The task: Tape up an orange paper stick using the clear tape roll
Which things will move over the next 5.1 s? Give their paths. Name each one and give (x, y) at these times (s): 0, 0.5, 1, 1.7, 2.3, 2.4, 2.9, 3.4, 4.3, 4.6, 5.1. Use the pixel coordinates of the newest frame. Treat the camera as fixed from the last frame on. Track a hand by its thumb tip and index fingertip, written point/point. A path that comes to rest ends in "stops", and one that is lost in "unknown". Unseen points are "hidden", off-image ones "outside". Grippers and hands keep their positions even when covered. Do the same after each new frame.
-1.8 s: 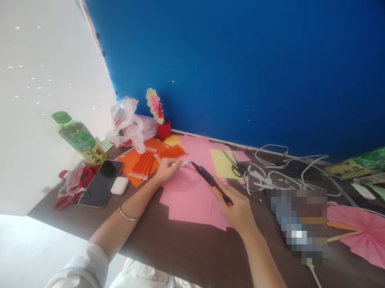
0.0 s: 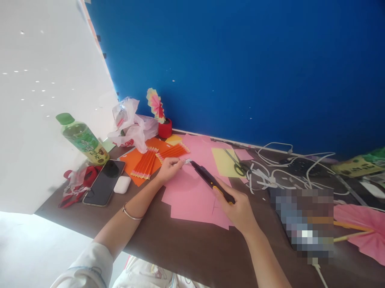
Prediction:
black utility knife: (212, 181) (232, 169) (230, 172) (233, 177) stops
tape roll: (181, 162) (177, 155) (190, 169) (202, 176) (203, 177) (204, 177) (202, 177) (199, 174) (194, 168) stops
white strip of tape: hidden hidden hidden hidden hidden hidden hidden (218, 178) (206, 183) stops
left hand: (185, 159)/(178, 170) (177, 153)/(178, 157) (189, 161)/(194, 168) (206, 177)/(203, 189) (208, 175)/(196, 187) (209, 176)/(196, 187) (204, 175)/(198, 191) (202, 180)/(197, 187) (193, 174)/(192, 177) stops
right hand: (216, 191)/(213, 177) (234, 181)/(236, 167) (220, 184)/(220, 174) (208, 191)/(201, 182) (208, 192)/(201, 188) (208, 191)/(202, 189) (212, 187)/(208, 188) (231, 177)/(233, 184) (211, 190)/(213, 190) (215, 191)/(215, 191) (214, 192)/(211, 193)

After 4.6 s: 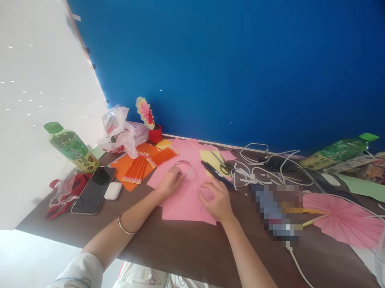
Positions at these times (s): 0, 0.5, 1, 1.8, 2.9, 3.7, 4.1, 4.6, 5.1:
white strip of tape: (194, 182) (195, 182) (194, 182) (198, 175) (189, 181) (186, 176) (185, 175) (195, 185) (197, 189)
left hand: (183, 175)/(181, 178) (183, 175)/(181, 178) (183, 175)/(181, 178) (180, 173)/(178, 176) (178, 170)/(176, 174) (190, 178)/(188, 174) (186, 172)/(184, 173) (197, 193)/(203, 187) (200, 197)/(207, 191)
right hand: (201, 189)/(201, 189) (200, 190)/(198, 191) (199, 191)/(198, 192) (210, 184)/(208, 186) (197, 193)/(193, 194) (201, 186)/(196, 185) (194, 191)/(193, 187) (197, 186)/(197, 183) (202, 186)/(201, 185)

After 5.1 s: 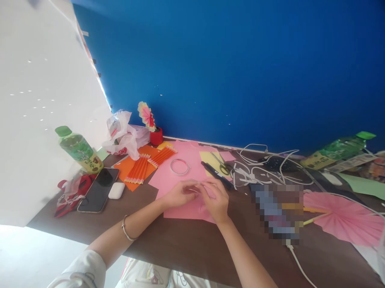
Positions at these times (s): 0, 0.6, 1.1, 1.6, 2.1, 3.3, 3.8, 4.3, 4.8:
pleated orange paper stick: (138, 169) (138, 169) (138, 169) (138, 169) (141, 161) (188, 178) (190, 181) (194, 185) (194, 186)
white strip of tape: (196, 187) (199, 185) (201, 185) (212, 177) (207, 180) (203, 190) (199, 190) (198, 192) (195, 192)
left hand: (200, 195)/(206, 189) (197, 195)/(205, 188) (193, 195)/(205, 184) (185, 177)/(190, 175) (141, 165)/(143, 158) (190, 183)/(190, 172) (192, 193)/(194, 174) (195, 198)/(197, 179) (194, 198)/(196, 172)
right hand: (202, 185)/(200, 184) (200, 183)/(199, 182) (203, 183)/(201, 181) (211, 178)/(210, 179) (206, 178)/(205, 181) (202, 182)/(202, 183) (199, 183)/(200, 184) (199, 182)/(197, 186) (197, 183)/(196, 188)

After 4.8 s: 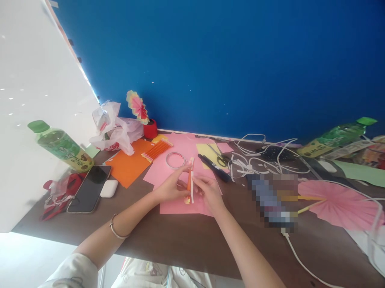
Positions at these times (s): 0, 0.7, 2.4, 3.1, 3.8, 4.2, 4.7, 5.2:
pleated orange paper stick: (189, 181) (190, 181) (181, 170) (175, 164) (180, 167) stops
white strip of tape: (192, 186) (193, 186) (186, 174) (181, 168) (185, 171) stops
left hand: (190, 193)/(192, 166) (192, 193)/(195, 166) (188, 183)/(184, 161) (186, 175)/(174, 158) (189, 181)/(179, 159) stops

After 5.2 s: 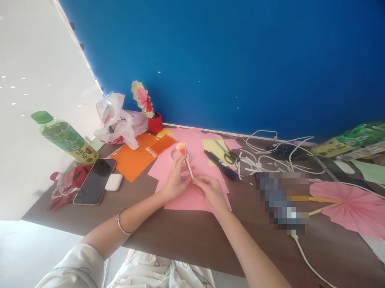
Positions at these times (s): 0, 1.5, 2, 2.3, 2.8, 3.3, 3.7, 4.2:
left hand: (193, 177)/(188, 155) (183, 158)/(184, 163) (184, 160)/(183, 164) (186, 162)/(184, 166) (191, 168)/(191, 172) (196, 178)/(197, 171) (193, 173)/(194, 169) (193, 173)/(196, 172)

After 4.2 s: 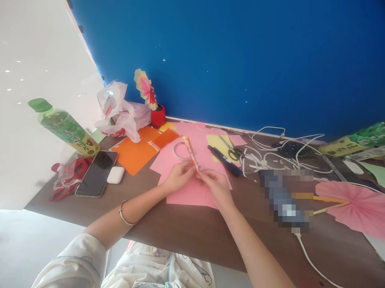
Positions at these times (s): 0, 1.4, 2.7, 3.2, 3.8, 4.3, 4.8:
pleated orange paper stick: (192, 156) (186, 159) (186, 161) (186, 160) stops
left hand: (197, 168)/(200, 167) (195, 163)/(198, 168) (180, 151)/(183, 150) (181, 151)/(185, 149) (170, 144)/(179, 146) stops
right hand: (198, 172)/(197, 174) (198, 170)/(198, 172) (209, 166)/(200, 168) (202, 169)/(201, 174) (200, 170)/(199, 173) (203, 169)/(202, 172) (206, 167)/(202, 167)

